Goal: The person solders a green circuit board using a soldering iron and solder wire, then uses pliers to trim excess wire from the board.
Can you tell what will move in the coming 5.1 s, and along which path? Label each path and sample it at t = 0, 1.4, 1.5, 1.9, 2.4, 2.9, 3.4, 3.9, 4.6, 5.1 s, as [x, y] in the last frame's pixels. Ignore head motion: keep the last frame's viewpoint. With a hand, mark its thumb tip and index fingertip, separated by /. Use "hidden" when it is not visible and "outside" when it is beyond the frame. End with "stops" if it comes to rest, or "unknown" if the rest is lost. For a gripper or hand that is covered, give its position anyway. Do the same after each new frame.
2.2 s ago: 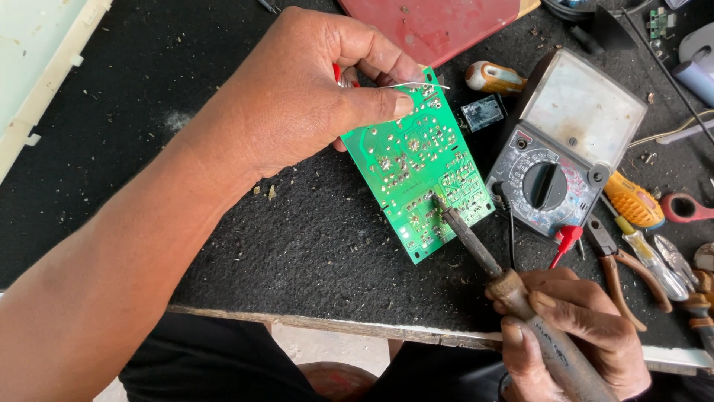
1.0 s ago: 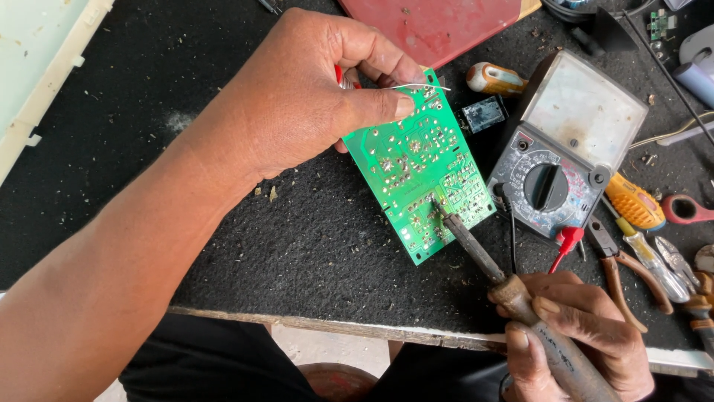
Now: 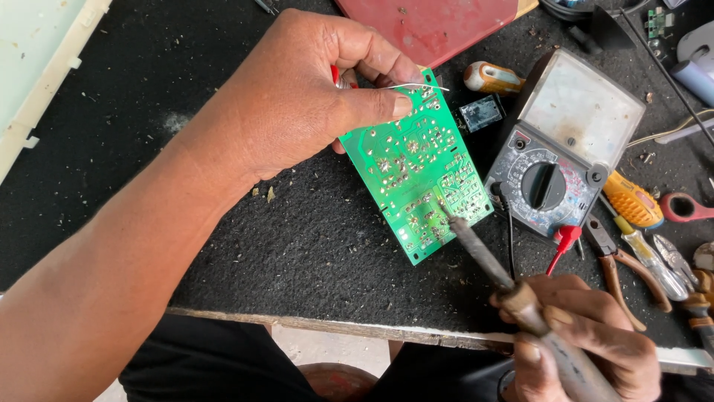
green circuit board: [415, 169] [418, 168] [418, 169] [421, 168] [455, 86] [487, 74] [496, 84] [526, 98] [533, 107] [535, 108]
soldering iron: [531, 316] [523, 307] [524, 307] [564, 309] [585, 305] [564, 303] [572, 289] [604, 296] [589, 287] [589, 285]
red spool of solder wire: [341, 78] [343, 77] [342, 78] [341, 77] [318, 63] [330, 60] [345, 70] [371, 97] [381, 108] [383, 109]
left hand: [406, 109]/[419, 81] [411, 108]/[428, 84] [411, 108]/[428, 84] [414, 108]/[427, 77] [408, 38]/outside [413, 30]/outside [420, 45]/outside [439, 60]/[445, 2] [447, 73]/[451, 17] [448, 77]/[449, 19]
right hand: [528, 342]/[563, 321] [522, 331]/[550, 313] [522, 331]/[553, 311] [570, 338]/[601, 320] [584, 337]/[622, 306] [556, 334]/[605, 314] [533, 325]/[607, 303] [586, 333]/[643, 311] [574, 325]/[625, 300] [577, 325]/[625, 298]

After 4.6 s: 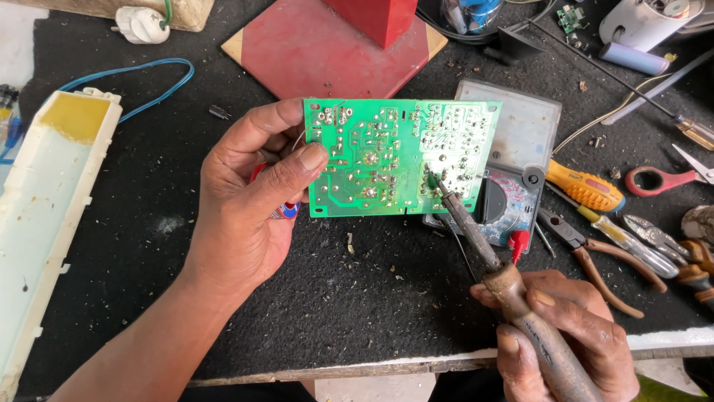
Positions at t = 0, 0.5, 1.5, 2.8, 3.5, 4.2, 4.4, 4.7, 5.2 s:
right hand: [507, 333]/[542, 300] [510, 332]/[539, 298] [511, 329]/[540, 292] [528, 333]/[553, 303] [524, 331]/[549, 304] [506, 332]/[542, 295] stops

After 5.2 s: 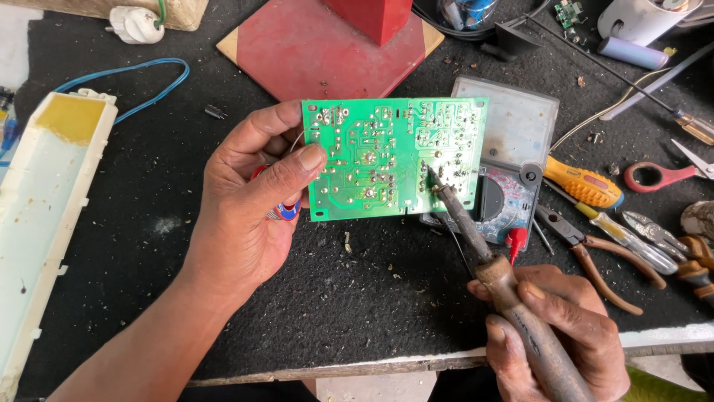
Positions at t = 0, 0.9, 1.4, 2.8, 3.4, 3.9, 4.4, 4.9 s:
green circuit board: [394, 159] [398, 161] [399, 168] [389, 158] [376, 147] [375, 145] [372, 147] [334, 185]
soldering iron: [502, 287] [527, 285] [524, 286] [561, 283] [556, 282] [554, 283] [556, 279] outside
red spool of solder wire: [277, 194] hidden hidden [273, 201] [267, 193] [265, 193] [259, 190] [230, 181]
left hand: [313, 157]/[314, 112] [315, 162]/[309, 117] [318, 164]/[316, 120] [300, 153]/[307, 108] [292, 141]/[294, 101] [289, 142]/[292, 101] [292, 142]/[303, 101] [278, 152]/[288, 116]
right hand: [499, 328]/[534, 292] [522, 323]/[564, 293] [524, 325]/[561, 295] [565, 328]/[602, 296] [557, 328]/[594, 293] [558, 327]/[593, 292] [545, 319]/[590, 286] outside

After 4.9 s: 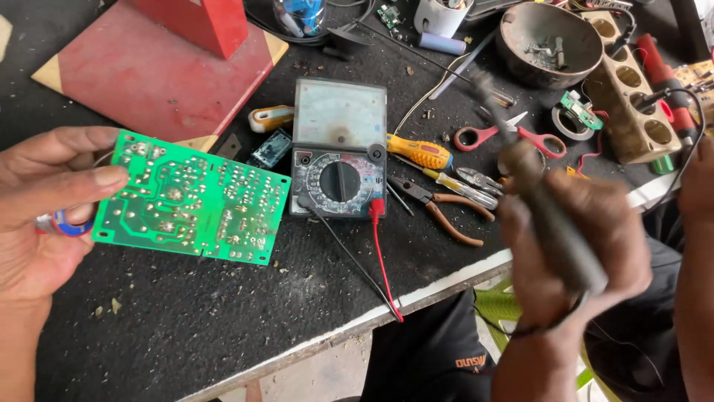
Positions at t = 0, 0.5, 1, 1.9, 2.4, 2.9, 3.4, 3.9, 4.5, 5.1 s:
green circuit board: [192, 199] [189, 211] [196, 209] [169, 236] [181, 222] [190, 208] [189, 203] [108, 218] [106, 202] outside
soldering iron: [535, 190] [562, 71] [566, 70] [566, 70] [566, 70] [566, 70] [566, 70] [566, 70] [566, 70] hidden
red spool of solder wire: [67, 219] [76, 222] hidden hidden [60, 234] [60, 234] [60, 234] [60, 234] [60, 234] hidden
orange and black cutting pliers: [496, 189] [496, 189] [496, 189] [496, 189] [496, 189] [496, 189] [548, 166] [575, 164] [378, 225] [230, 190]
left hand: [114, 177]/[121, 140] [129, 181]/[137, 161] [93, 174]/[99, 168] [93, 280]/[65, 255] [155, 269]/[163, 258] [171, 234]/[180, 237] [137, 241]/[148, 229] [75, 244]/[80, 216] [88, 228]/[89, 183] outside
right hand: [514, 198]/[556, 180] [531, 87]/[565, 53] [567, 139]/[570, 156] [483, 219]/[474, 196] [525, 239]/[495, 203] [506, 246]/[495, 206] [522, 212]/[542, 165] [577, 199]/[594, 154] [397, 257]/[338, 232] [189, 276]/[176, 223]

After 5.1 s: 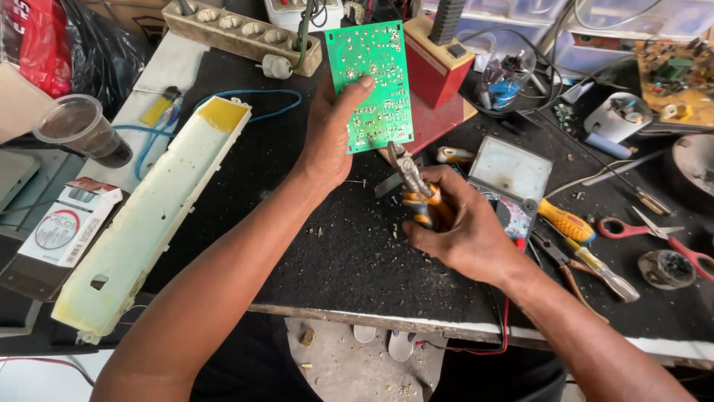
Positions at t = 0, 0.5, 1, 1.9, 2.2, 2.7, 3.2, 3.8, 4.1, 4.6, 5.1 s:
green circuit board: [370, 87] [340, 96] [351, 96] [371, 90] [370, 89] [371, 91] [373, 91] [376, 92] [376, 92] [380, 94] [385, 95]
orange and black cutting pliers: [418, 192] [424, 170] [446, 169] [444, 154] [445, 153] [446, 154] [446, 154] [446, 153] [445, 153] [449, 158] [457, 165]
left hand: [367, 83]/[366, 65] [325, 88]/[331, 73] [340, 92]/[322, 62] [384, 127]/[325, 53] [385, 129]/[323, 51] [388, 131]/[317, 51] [394, 135]/[319, 54] [395, 137]/[320, 56] [396, 138]/[320, 58] [400, 140]/[324, 59] [403, 144]/[335, 63]
right hand: [403, 227]/[413, 192] [429, 180]/[421, 140] [432, 173]/[444, 176] [441, 166]/[448, 162] [441, 166]/[447, 162] [441, 164]/[448, 161] [439, 164]/[448, 159] [437, 162]/[451, 159] [436, 162]/[449, 158] [438, 167]/[461, 169] [464, 164]/[474, 175]

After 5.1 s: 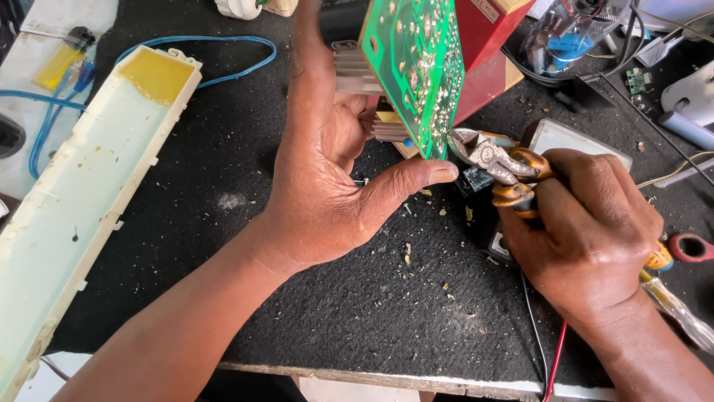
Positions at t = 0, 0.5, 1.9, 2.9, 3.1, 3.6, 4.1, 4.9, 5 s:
green circuit board: [418, 65] [402, 54] [402, 63] [444, 98] [444, 98] [480, 115] [484, 116] [476, 116] [472, 115]
orange and black cutting pliers: [512, 174] [508, 171] [545, 154] [529, 191] [516, 196] [561, 171] [557, 160] [542, 167] [543, 169]
left hand: [448, 163]/outside [437, 154]/outside [424, 135]/outside [466, 190]/[373, 19] [463, 192]/[375, 19] [475, 220]/[411, 50] [478, 223]/[418, 51] [476, 224]/[407, 46] [478, 225]/[404, 40]
right hand: [522, 172]/[537, 190] [483, 179]/[514, 189] [490, 177]/[511, 144] [477, 197]/[486, 169] [489, 204]/[486, 192] [488, 192]/[506, 169] [497, 182]/[503, 168] stops

